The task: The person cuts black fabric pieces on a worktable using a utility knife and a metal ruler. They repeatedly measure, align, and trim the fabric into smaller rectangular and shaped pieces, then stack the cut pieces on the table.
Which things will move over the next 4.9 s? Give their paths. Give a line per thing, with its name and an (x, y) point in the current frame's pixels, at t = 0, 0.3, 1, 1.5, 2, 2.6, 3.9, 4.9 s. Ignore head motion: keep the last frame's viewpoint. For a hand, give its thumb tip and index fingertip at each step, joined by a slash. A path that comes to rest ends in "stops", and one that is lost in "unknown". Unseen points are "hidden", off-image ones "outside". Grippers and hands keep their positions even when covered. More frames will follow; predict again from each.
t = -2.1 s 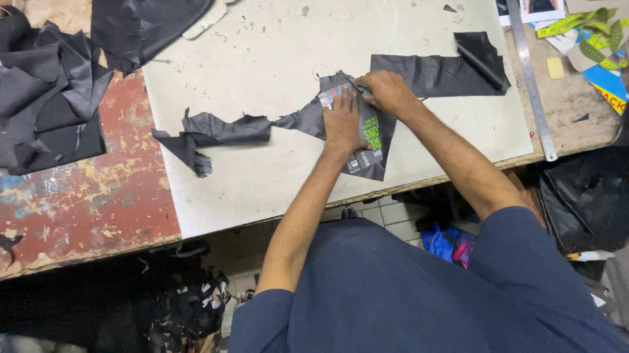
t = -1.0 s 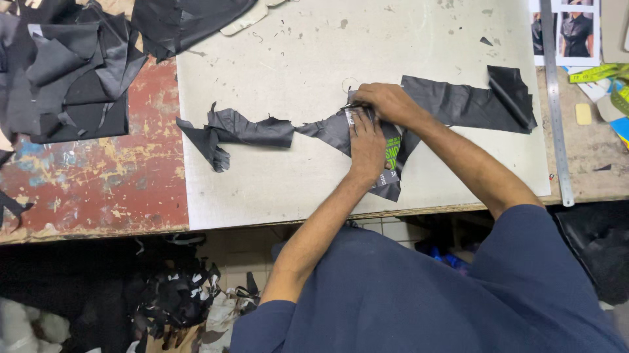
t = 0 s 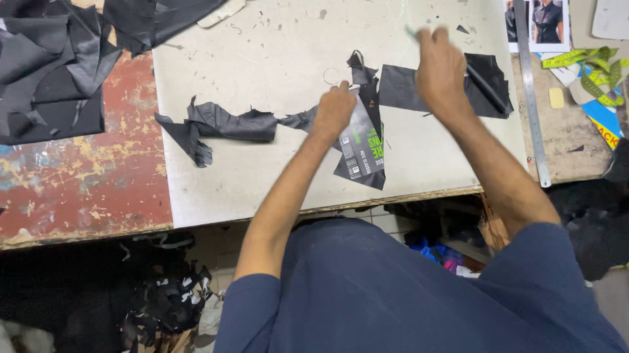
teal utility knife: (414, 34) (346, 124) (364, 189) (370, 178) (423, 154) (453, 130) stops
grey cardboard template with green lettering: (360, 138) (352, 132) (362, 137) (363, 138) (361, 135) (350, 128) (221, 69) (251, 101)
curled black leather panel: (489, 79) (489, 79) (489, 79) (489, 79) (489, 79) (489, 79) (489, 79) (499, 28)
shaped black leather cutout: hidden hidden hidden hidden hidden (323, 133) (294, 89) (278, 38)
thin pointed black scrap with orange mark: (368, 90) (354, 89) (358, 89) (318, 58) stops
left hand: (348, 105)/(350, 100) (347, 93)/(354, 94) (344, 90)/(351, 92) (359, 163)/(352, 106) (354, 164)/(353, 104) (322, 100)/(319, 92) (202, 108)/(187, 104) (237, 144)/(219, 139)
right hand: (423, 57)/(417, 48) (337, 127)/(337, 109) (357, 192)/(355, 177) (384, 182)/(365, 174) (426, 157)/(413, 151) (412, 150)/(414, 133) (329, 80)/(328, 70) (490, 45)/(494, 44)

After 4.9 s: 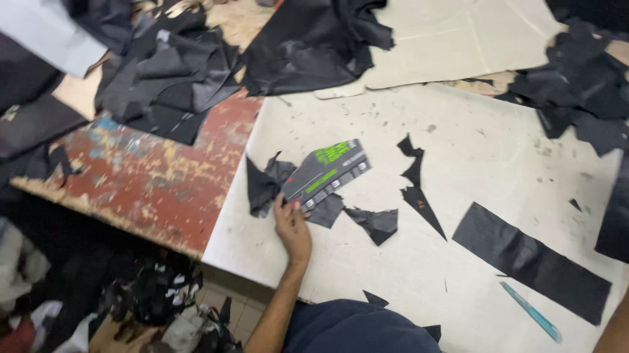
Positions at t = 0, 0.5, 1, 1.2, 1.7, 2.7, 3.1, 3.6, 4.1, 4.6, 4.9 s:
grey cardboard template with green lettering: (327, 173) (343, 167) (340, 176) (339, 177) (362, 184) (540, 333) outside (528, 347) outside outside outside
curled black leather panel: (615, 216) (386, 80) (236, 73) (171, 71) (173, 85) hidden hidden hidden hidden hidden hidden
shaped black leather cutout: (381, 136) (385, 110) (236, 89) (171, 79) (169, 91) hidden hidden hidden hidden hidden hidden
long ragged black leather scrap: (314, 204) (314, 204) (314, 204) (314, 204) (296, 202) outside (578, 126) (572, 110) stops
thin pointed black scrap with orange mark: (416, 188) (416, 188) (416, 188) (416, 188) (416, 188) (416, 188) (416, 188) (424, 202) hidden hidden hidden
left hand: (295, 205)/(281, 192) (305, 201)/(293, 187) (307, 202)/(295, 188) (309, 202)/(296, 188) (324, 207)/(324, 200) (571, 350)/outside (577, 134)/(605, 83) (387, 208)/(418, 194) outside/(361, 341) outside outside
right hand: (597, 226)/(602, 227) (394, 97)/(395, 79) unknown

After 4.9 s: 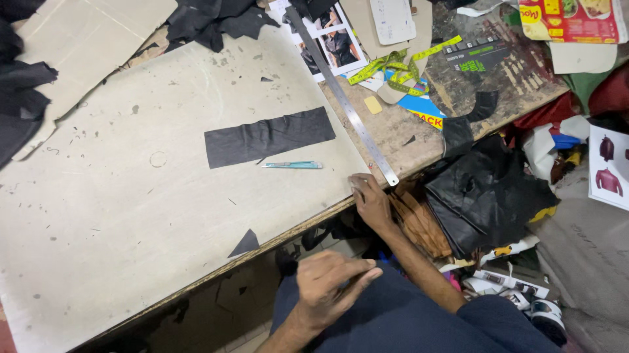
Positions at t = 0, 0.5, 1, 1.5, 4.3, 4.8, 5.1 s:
large irregular black leather hide: hidden hidden hidden hidden hidden (336, 202) (269, 249)
left hand: (384, 268)/(374, 261) (279, 317)/(285, 320) (302, 310)/(311, 298) (393, 212)/(400, 194) unknown
right hand: (359, 190)/(354, 177) (358, 196)/(353, 180) (358, 199)/(355, 182) (363, 207)/(358, 193) unknown

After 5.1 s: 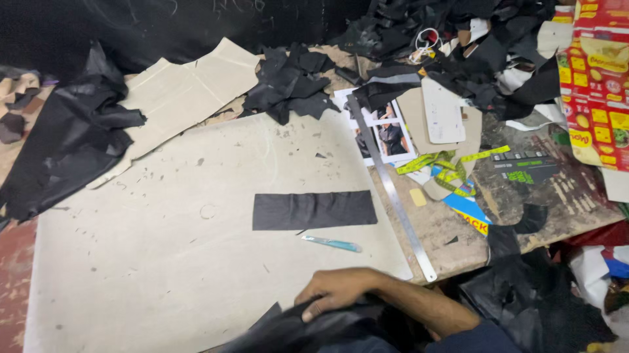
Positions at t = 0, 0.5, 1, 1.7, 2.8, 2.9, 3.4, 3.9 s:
large irregular black leather hide: (295, 333) (126, 273) (131, 275) (116, 272) (146, 322) (143, 319) (145, 313) (146, 312)
right hand: (310, 318)/(304, 314) (309, 267)/(315, 250) (334, 246)/(342, 237) (335, 252)/(336, 249) (196, 250)/(196, 228) (207, 238)/(210, 211) (207, 236)/(200, 223) outside/(172, 333)

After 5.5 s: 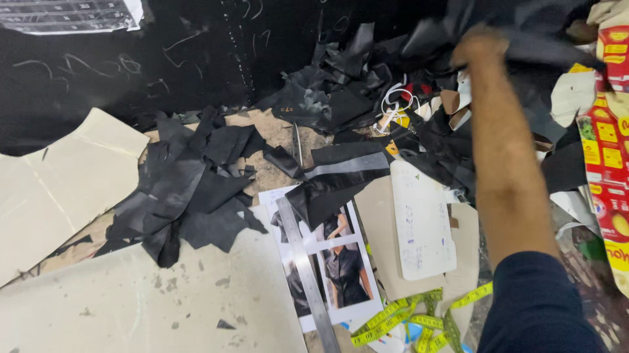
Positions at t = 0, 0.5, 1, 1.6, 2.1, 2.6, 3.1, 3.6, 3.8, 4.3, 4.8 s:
large irregular black leather hide: (511, 34) (514, 62) hidden hidden hidden hidden hidden hidden hidden hidden hidden
black leather piece with curved flap: hidden (379, 61) outside outside outside outside outside outside outside outside outside
right hand: (456, 54)/(464, 47) (390, 35)/(387, 30) outside (383, 317)/(374, 282) outside outside outside outside outside outside outside

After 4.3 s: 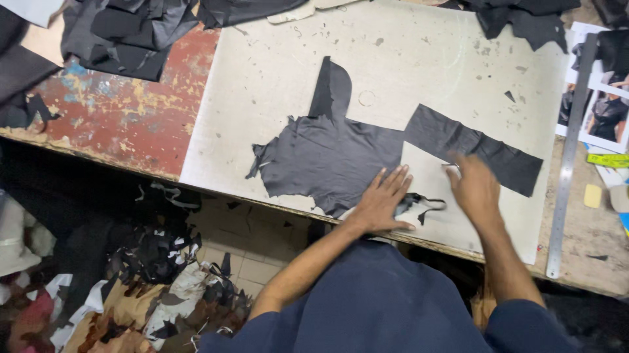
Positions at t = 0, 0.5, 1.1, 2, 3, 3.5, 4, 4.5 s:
rectangular black leather strip: (473, 149) (469, 149) (379, 111) (382, 159) (343, 170) (344, 169) (343, 165) (341, 164)
left hand: (411, 221)/(404, 172) (316, 152)/(290, 133) (302, 161)/(289, 138) (267, 147)/(257, 150) (257, 138)/(250, 142) (247, 131)/(241, 135) (315, 158)/(297, 147) (340, 165)/(293, 143)
right hand: (445, 170)/(451, 155) (482, 150)/(496, 141) (390, 139)/(372, 126) (355, 186)/(352, 144) (326, 206)/(307, 171) (325, 210)/(306, 172) (336, 207)/(323, 170) (410, 205)/(407, 177)

